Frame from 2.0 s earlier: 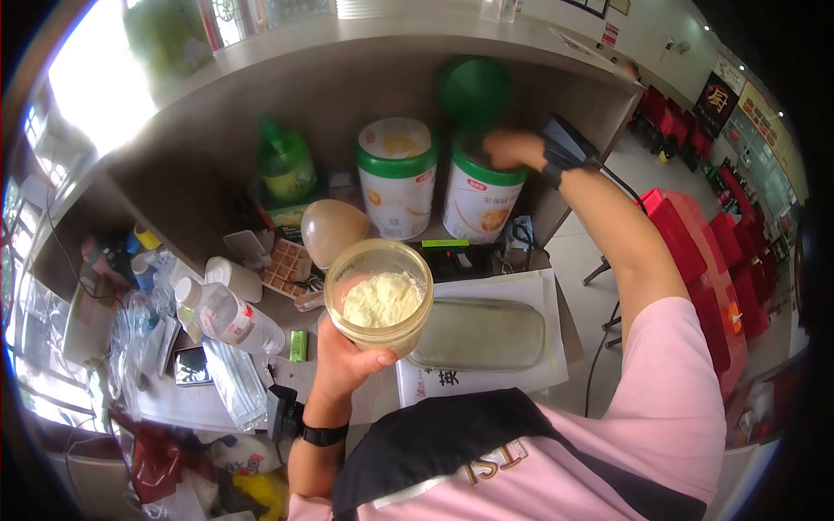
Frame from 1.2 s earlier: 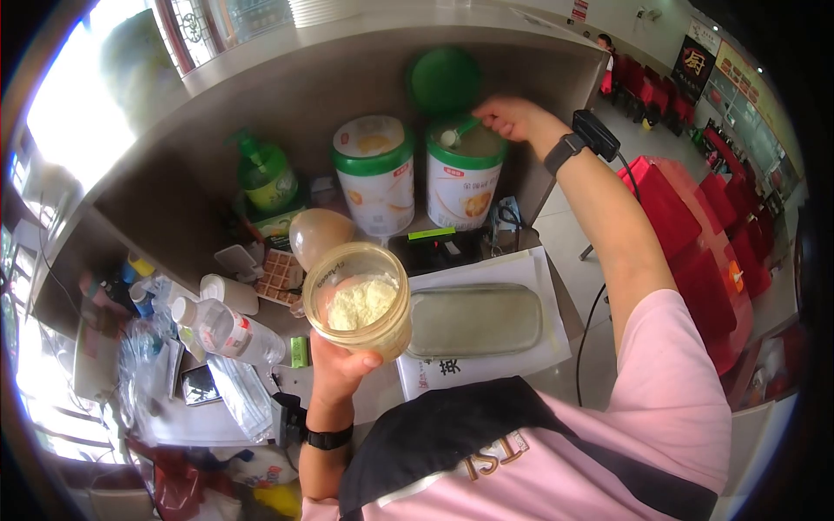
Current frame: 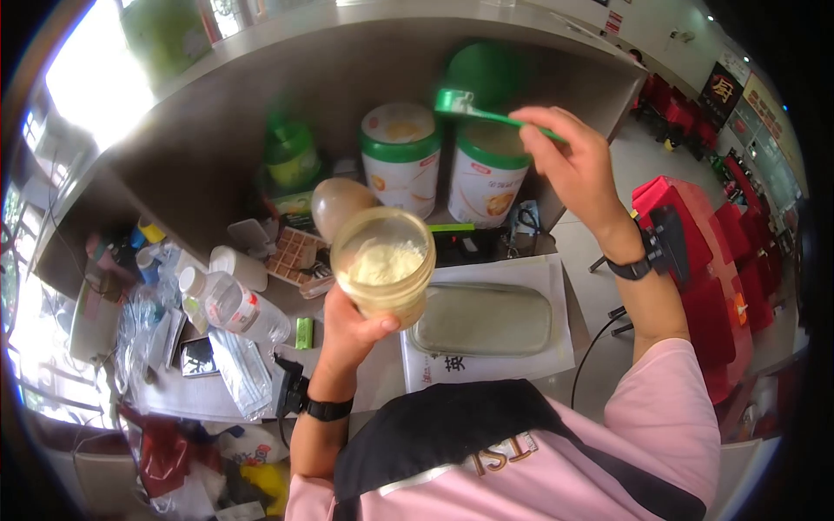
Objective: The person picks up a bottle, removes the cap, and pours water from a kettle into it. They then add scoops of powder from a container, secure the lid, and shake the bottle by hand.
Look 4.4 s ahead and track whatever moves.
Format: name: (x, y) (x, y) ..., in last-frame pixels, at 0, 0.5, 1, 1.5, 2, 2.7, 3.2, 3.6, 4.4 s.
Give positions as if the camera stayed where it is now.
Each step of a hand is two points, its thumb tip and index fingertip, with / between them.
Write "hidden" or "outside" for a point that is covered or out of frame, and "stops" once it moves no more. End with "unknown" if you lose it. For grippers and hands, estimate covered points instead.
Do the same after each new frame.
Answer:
clear baby bottle: (383, 267) (368, 309) (355, 327) (350, 334) (345, 340) (334, 373) (329, 374) (329, 369) (326, 380)
green measuring scoop: (491, 115) (508, 115) (504, 118) (496, 134) (503, 134) hidden hidden hidden hidden
left hand: (400, 322)/(386, 256) (389, 376)/(367, 286) (378, 392)/(348, 299) unknown
right hand: (525, 142)/(517, 124) (524, 122)/(520, 113) (524, 116)/(525, 110) (512, 120)/(505, 118) (497, 60)/(484, 42) (473, 128)/(459, 109) (440, 152)/(414, 124) (416, 174)/(422, 151) (394, 54)/(394, 46)

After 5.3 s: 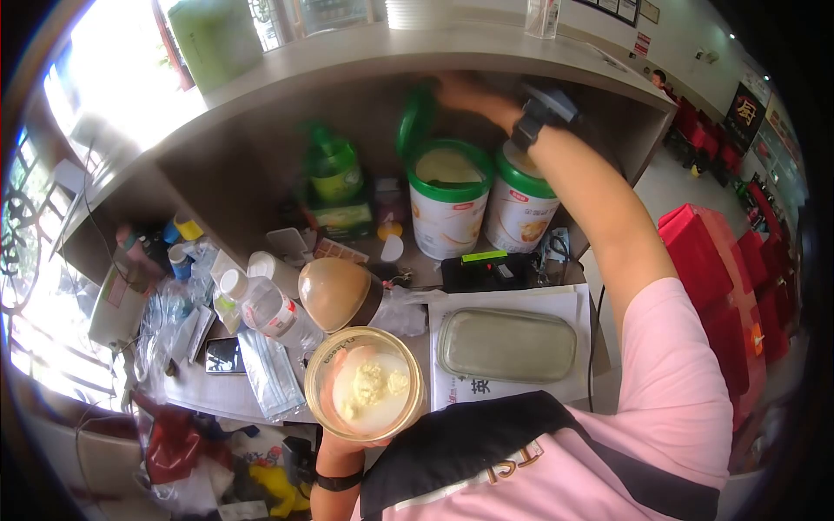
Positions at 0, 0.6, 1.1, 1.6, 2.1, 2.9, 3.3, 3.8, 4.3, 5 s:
clear baby bottle: (365, 386) (371, 388) hidden hidden hidden (342, 411) (339, 414) (335, 397) (363, 325) (370, 312)
green measuring scoop: hidden hidden hidden hidden (450, 176) (455, 169) (458, 165) (447, 170) (446, 157) (390, 278)
right hand: (428, 83)/(414, 74) (471, 177)/(463, 167) (462, 177)/(452, 165) (449, 171)/(460, 172) (452, 163)/(456, 169) (466, 164)/(462, 158) (470, 155)/(467, 149) (481, 181)/(465, 174) (496, 184)/(471, 169) (433, 277)/(413, 272)

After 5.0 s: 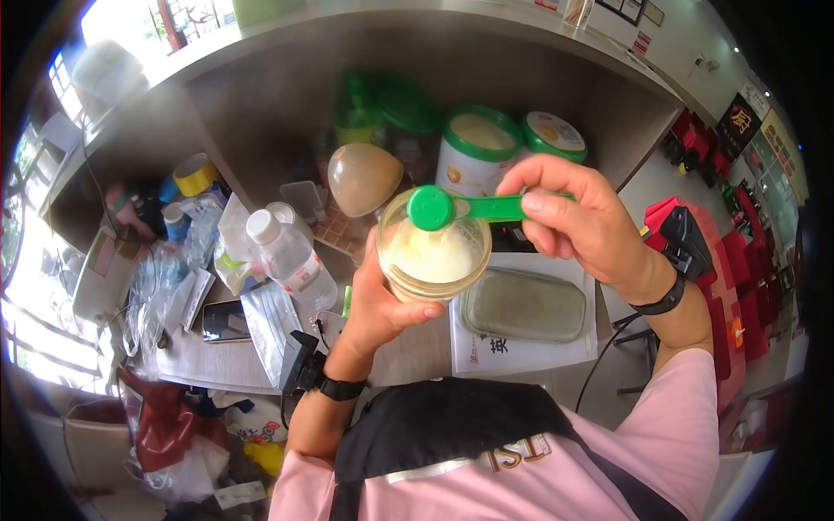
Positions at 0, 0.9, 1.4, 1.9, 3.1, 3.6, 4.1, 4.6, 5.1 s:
clear baby bottle: (433, 251) (408, 269) (407, 273) (400, 285) (401, 280) (403, 275) (419, 238) (415, 244) (403, 270)
green measuring scoop: (480, 208) hidden hidden (487, 127) (497, 127) (497, 133) (465, 194) (480, 151) (489, 129)
left hand: (444, 309)/(418, 222) (420, 331)/(391, 243) (415, 337)/(386, 247) (405, 353)/(380, 258) (408, 345)/(378, 253) (410, 338)/(390, 255) (427, 291)/(407, 227) (426, 299)/(401, 231) (418, 323)/(390, 246)
right hand: (525, 207)/(502, 203) (494, 132)/(485, 127) (498, 129)/(491, 123) (507, 136)/(511, 133) (511, 126)/(511, 123) (522, 147)/(521, 144) (509, 208)/(509, 188) (517, 155)/(508, 166) (500, 117)/(497, 115)

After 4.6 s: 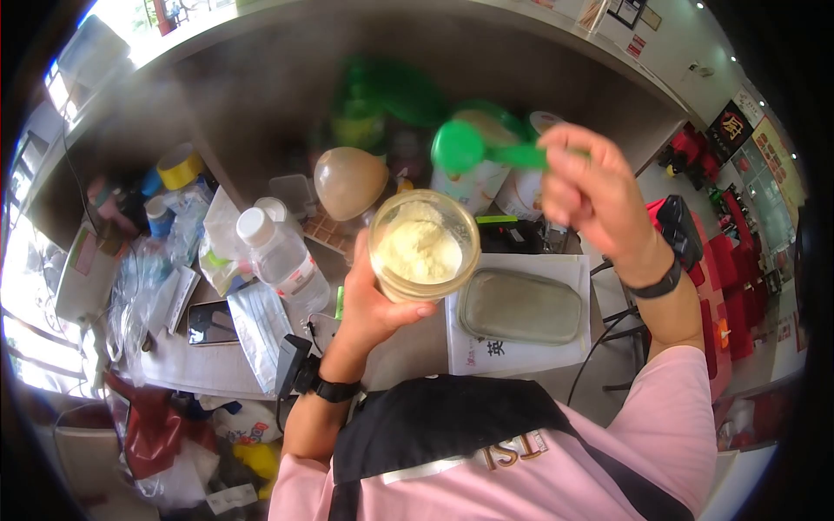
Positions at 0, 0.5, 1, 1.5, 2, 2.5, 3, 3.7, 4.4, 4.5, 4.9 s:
clear baby bottle: (422, 249) (410, 276) (406, 271) (411, 281) (407, 285) (390, 288) (418, 288) (439, 237) (445, 256) (446, 263) (443, 279)
green measuring scoop: (502, 154) (494, 128) (486, 127) (492, 126) (492, 127) (493, 129) (513, 139) (493, 219) (528, 119) (520, 125) (505, 126)
left hand: (436, 308)/(405, 232) (428, 334)/(393, 249) (426, 331)/(389, 251) (420, 344)/(388, 259) (415, 354)/(385, 265) (399, 353)/(369, 265) (429, 349)/(396, 261) (452, 289)/(419, 226) (459, 314)/(424, 240) (460, 320)/(425, 245) (456, 338)/(423, 256)
right hand: (541, 161)/(530, 172) (507, 116)/(502, 113) (502, 126)/(499, 125) (514, 135)/(515, 134) (512, 136)/(511, 131) (511, 128)/(511, 126) (537, 171)/(535, 165) (537, 225)/(533, 219) (554, 132)/(535, 124) (543, 131)/(525, 119) (508, 111)/(502, 119)

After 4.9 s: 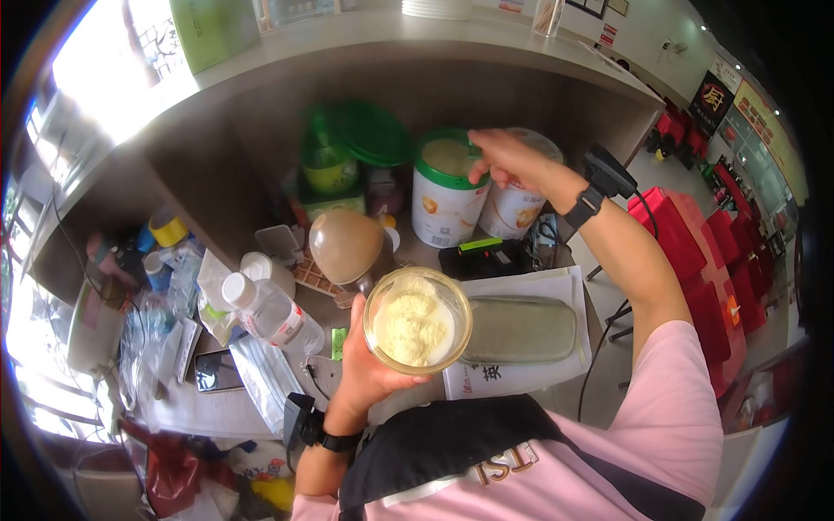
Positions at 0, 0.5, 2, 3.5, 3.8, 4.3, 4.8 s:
clear baby bottle: (417, 322) (406, 338) (421, 363) (581, 438) (577, 446) (500, 458) (491, 515)
domed baby bottle cap with brown handles: (349, 247) (349, 247) (349, 247) (660, 465) (652, 484) outside outside
left hand: (433, 378)/(398, 299) (425, 392)/(377, 298) (422, 397)/(400, 326) (587, 465)/(588, 409) (591, 477)/(581, 409) (523, 479)/(472, 432) outside/(512, 467)
right hand: (473, 136)/(470, 144) (454, 148)/(453, 149) (474, 188)/(465, 161) (643, 466)/(651, 364) (641, 478)/(650, 361) (557, 510)/(599, 377) (573, 520)/outside

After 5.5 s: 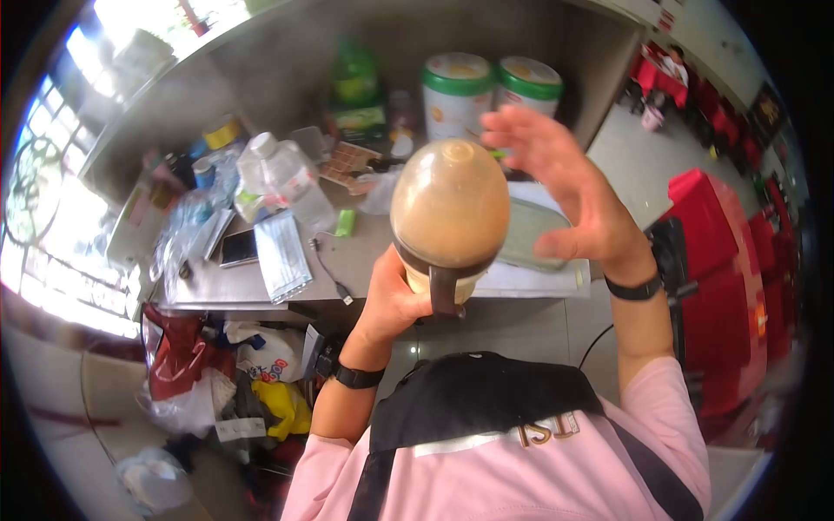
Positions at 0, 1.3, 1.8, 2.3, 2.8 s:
clear baby bottle: (437, 271) (656, 289) (740, 339) (737, 298) (758, 236)
domed baby bottle cap with brown handles: (450, 208) (703, 273) (766, 352) (754, 301) (774, 238)
left hand: (462, 295)/(445, 231) (590, 316)/(597, 298) (659, 367)/(665, 361) (694, 336)/(697, 335) (709, 249)/(710, 248)
right hand: (533, 242)/(513, 118) (694, 296)/(724, 252) (750, 353)/(768, 343) (751, 304)/(765, 298) (767, 239)/(776, 242)

